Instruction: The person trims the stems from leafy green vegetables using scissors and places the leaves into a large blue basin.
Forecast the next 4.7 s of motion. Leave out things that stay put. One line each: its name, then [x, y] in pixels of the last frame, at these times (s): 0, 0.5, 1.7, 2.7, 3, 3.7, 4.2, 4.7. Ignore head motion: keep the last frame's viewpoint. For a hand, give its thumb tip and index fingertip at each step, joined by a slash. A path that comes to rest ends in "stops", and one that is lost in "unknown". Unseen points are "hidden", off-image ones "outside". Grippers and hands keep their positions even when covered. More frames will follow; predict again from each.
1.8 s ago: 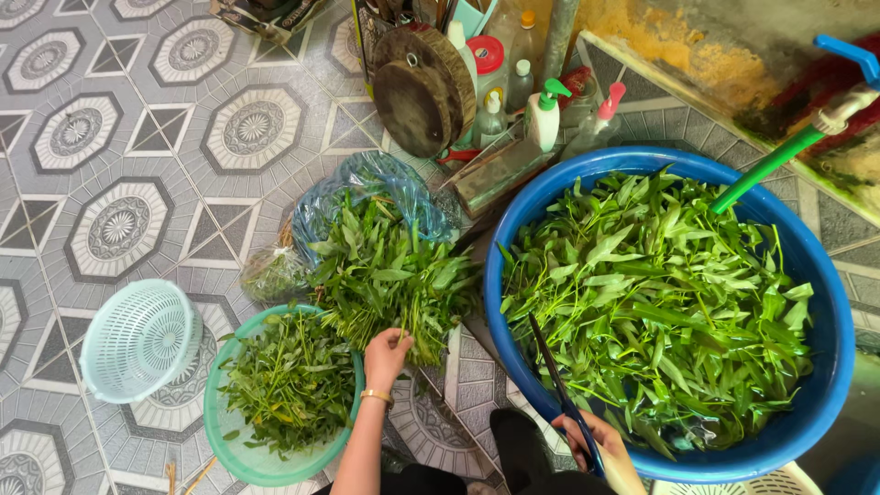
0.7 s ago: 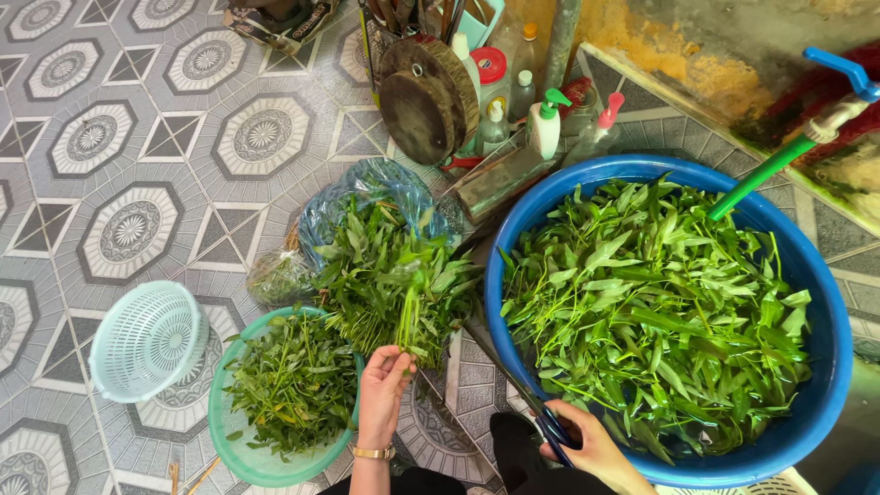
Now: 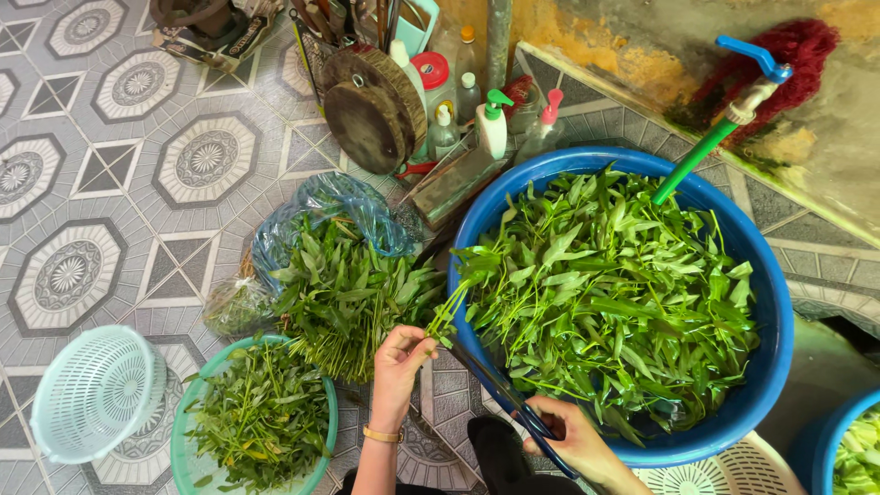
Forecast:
large scissors with dark blue handles: [516, 407] [529, 406] [550, 400] [565, 311] [575, 310] [572, 328] [510, 384] [498, 379]
small bunch of leafy green stems: [465, 286] [488, 283] [516, 290] hidden hidden hidden hidden hidden
green stem with narrow leaves: hidden hidden hidden hidden hidden [374, 313] [334, 355] [368, 337]
left hand: [431, 344]/[427, 337] [449, 338]/[445, 332] [474, 332]/[474, 326] [352, 371]/[340, 359] [367, 359]/[360, 358] [373, 383]/[368, 375] [313, 434]/[303, 425] [337, 413]/[337, 412]
right hand: [522, 448]/[520, 424] [533, 446]/[540, 427] [549, 421]/[547, 407] [571, 305]/[558, 324] [566, 297]/[567, 309] [575, 348]/[565, 344] [516, 419]/[508, 392] [503, 407]/[497, 393]

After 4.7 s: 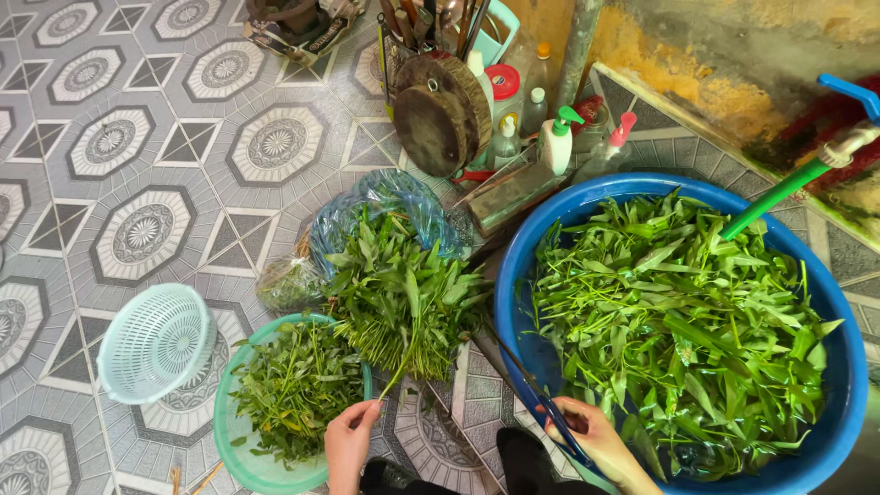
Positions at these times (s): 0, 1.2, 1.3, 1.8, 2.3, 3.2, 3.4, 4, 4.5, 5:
large scissors with dark blue handles: [542, 399] [556, 415] [559, 417] [579, 409] [575, 407] [549, 428] [552, 430] [559, 437] [580, 421] [565, 424]
green stem with narrow leaves: [411, 334] [511, 293] [519, 294] [524, 301] [540, 281] hidden hidden hidden hidden hidden
thin leafy green stem: hidden hidden hidden hidden hidden [523, 306] [535, 308] [549, 302] hidden hidden
left hand: [374, 404]/[372, 402] [458, 367]/[463, 358] [467, 364]/[471, 355] [496, 367]/[501, 356] [376, 382]/[362, 368] [458, 367]/[455, 363] [473, 361]/[471, 356] [502, 354]/[498, 352] [365, 376]/[361, 367] [421, 372]/[404, 376]
right hand: [545, 428]/[538, 413] [559, 453]/[546, 427] [558, 440]/[548, 431] [578, 430]/[563, 423] [577, 426]/[562, 422] [545, 466]/[549, 429] [548, 469]/[553, 434] [559, 476]/[553, 449] [585, 447]/[571, 442] [570, 449]/[557, 443]

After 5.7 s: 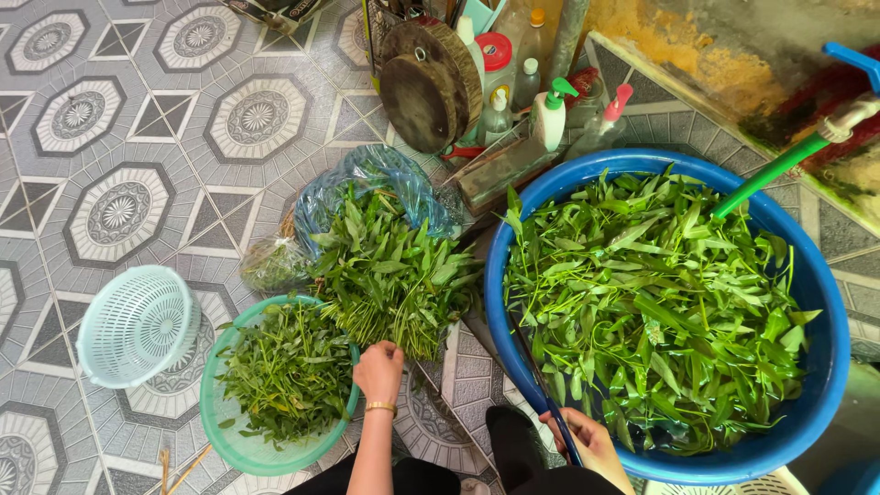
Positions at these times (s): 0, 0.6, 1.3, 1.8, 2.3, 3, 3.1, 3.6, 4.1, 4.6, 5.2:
large scissors with dark blue handles: [550, 400] [529, 399] [559, 404] [571, 403] [575, 374] [585, 343] [587, 352] [595, 381] [573, 402] [586, 393] [577, 387]
curved leafy green stem: hidden [399, 287] [534, 283] [528, 288] [522, 287] hidden hidden hidden hidden hidden hidden
thin leafy green stem: hidden hidden hidden hidden hidden hidden hidden [422, 297] [558, 330] hidden hidden
left hand: [398, 348]/[391, 349] [368, 348]/[371, 343] [508, 328]/[503, 322] [510, 327]/[509, 319] [399, 351]/[395, 339] [370, 368]/[363, 361] [392, 365]/[386, 366] [411, 352]/[407, 341] [495, 332]/[498, 321] [446, 330]/[448, 317] [429, 346]/[423, 350]
right hand: [552, 425]/[544, 421] [533, 430]/[527, 425] [554, 447]/[559, 412] [572, 437]/[558, 418] [583, 389]/[563, 397] [578, 336]/[577, 352] [582, 339]/[585, 364] [601, 406]/[590, 403] [580, 450]/[572, 420] [590, 414]/[578, 409] [582, 409]/[570, 409]

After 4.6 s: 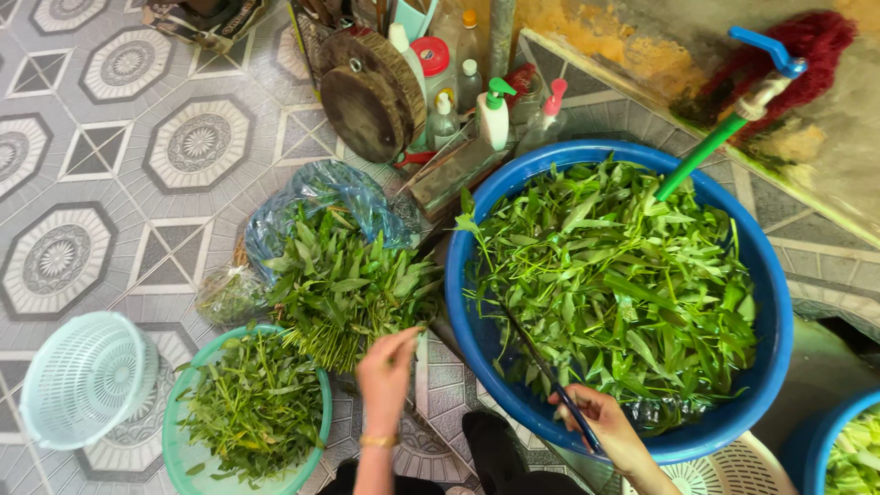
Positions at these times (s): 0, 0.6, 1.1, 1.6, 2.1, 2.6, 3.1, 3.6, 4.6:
large scissors with dark blue handles: [557, 388] [548, 383] [536, 402] [522, 397] [536, 403] [550, 390] [537, 390] [529, 395] [528, 403]
thin leafy green stem: hidden hidden [405, 311] [472, 296] [510, 339] hidden hidden hidden hidden
green stem with sparse leaves: hidden hidden hidden hidden hidden hidden hidden [368, 317] [475, 291]
left hand: [412, 343]/[412, 329] [400, 359]/[395, 364] [396, 367]/[391, 365] [440, 366]/[438, 362] [470, 346]/[465, 344] [356, 379]/[348, 372] [341, 357]/[334, 357] [357, 393]/[357, 382] [449, 351]/[443, 341]
right hand: [563, 408]/[551, 405] [555, 404]/[544, 406] [545, 434]/[534, 410] [535, 435]/[516, 409] [546, 438]/[545, 418] [556, 417]/[551, 406] [544, 417]/[538, 412] [540, 419]/[531, 407] [533, 451]/[533, 406]

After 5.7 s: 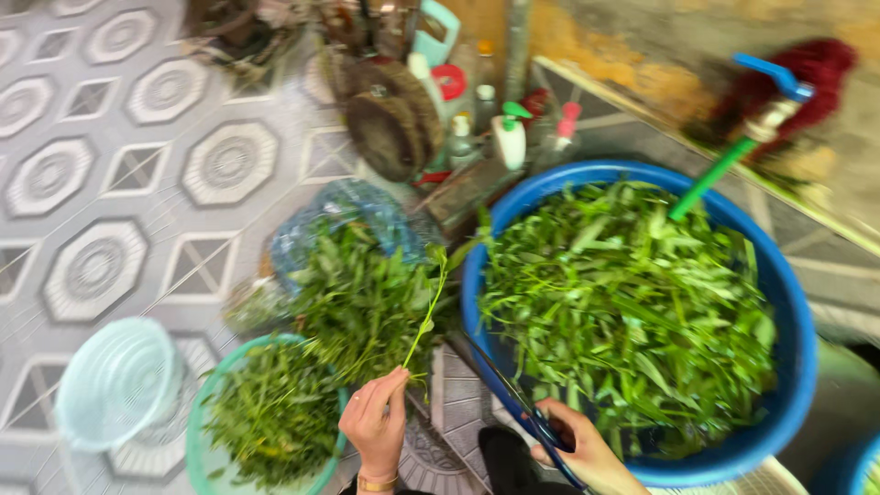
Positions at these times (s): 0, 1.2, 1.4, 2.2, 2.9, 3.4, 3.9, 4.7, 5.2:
large scissors with dark blue handles: [527, 408] [293, 355] [289, 356] [281, 360] [351, 392] [517, 385] [578, 384] [546, 402] [540, 404]
green stem with sparse leaves: [430, 309] [230, 381] [229, 383] [227, 377] [215, 376] [442, 283] hidden hidden hidden
left hand: [399, 377]/[400, 373] [228, 449]/[222, 441] [230, 449]/[224, 441] [225, 447]/[221, 439] [229, 430]/[222, 423] [413, 351]/[412, 343] [368, 354]/[366, 347] [359, 373]/[359, 370] [376, 379]/[369, 366]
right hand: [531, 450]/[523, 422] [329, 379]/[307, 325] [321, 378]/[305, 329] [314, 383]/[296, 332] [353, 424]/[365, 400] [524, 409]/[519, 394] [579, 404]/[575, 405] [554, 421]/[550, 417] [548, 422]/[542, 419]

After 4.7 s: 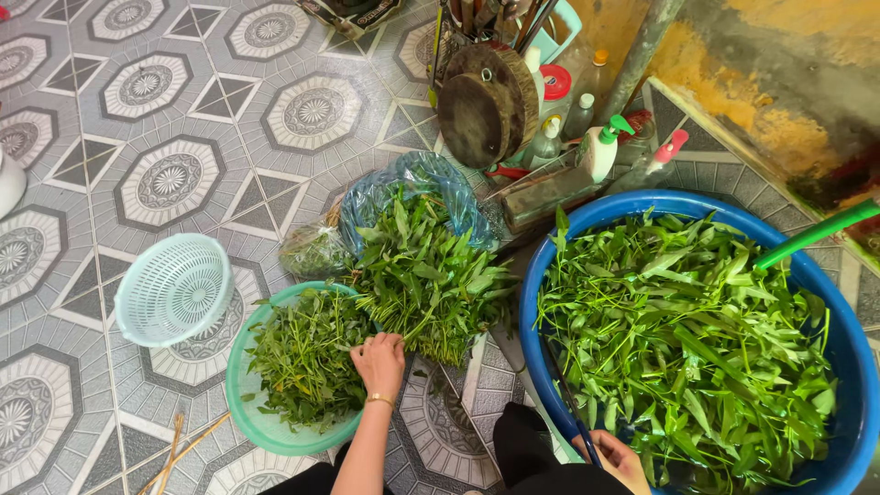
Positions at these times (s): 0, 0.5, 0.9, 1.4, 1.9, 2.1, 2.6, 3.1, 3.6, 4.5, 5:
large scissors with dark blue handles: [576, 419] [569, 420] [562, 417] [547, 421] [577, 422] [600, 429] [617, 436] [608, 421] [596, 421] [575, 430] [565, 432]
forked leafy green stem: hidden hidden hidden [428, 272] [519, 266] [539, 263] [588, 293] hidden hidden hidden hidden
left hand: [399, 344]/[399, 341] [412, 354]/[408, 340] [402, 350]/[399, 345] [430, 338]/[430, 329] [518, 327]/[518, 319] [535, 328]/[536, 320] [562, 333]/[555, 328] [522, 336]/[519, 328] [367, 346]/[356, 335] [431, 348]/[433, 346] [427, 341]/[425, 328]
right hand: [581, 440]/[576, 434] [574, 438]/[567, 434] [570, 442]/[563, 436] [552, 458]/[551, 431] [568, 459]/[577, 429] [589, 460]/[598, 439] [603, 464]/[620, 437] [604, 450]/[607, 442] [597, 446]/[593, 434] [578, 447]/[575, 440] [570, 455]/[567, 449]

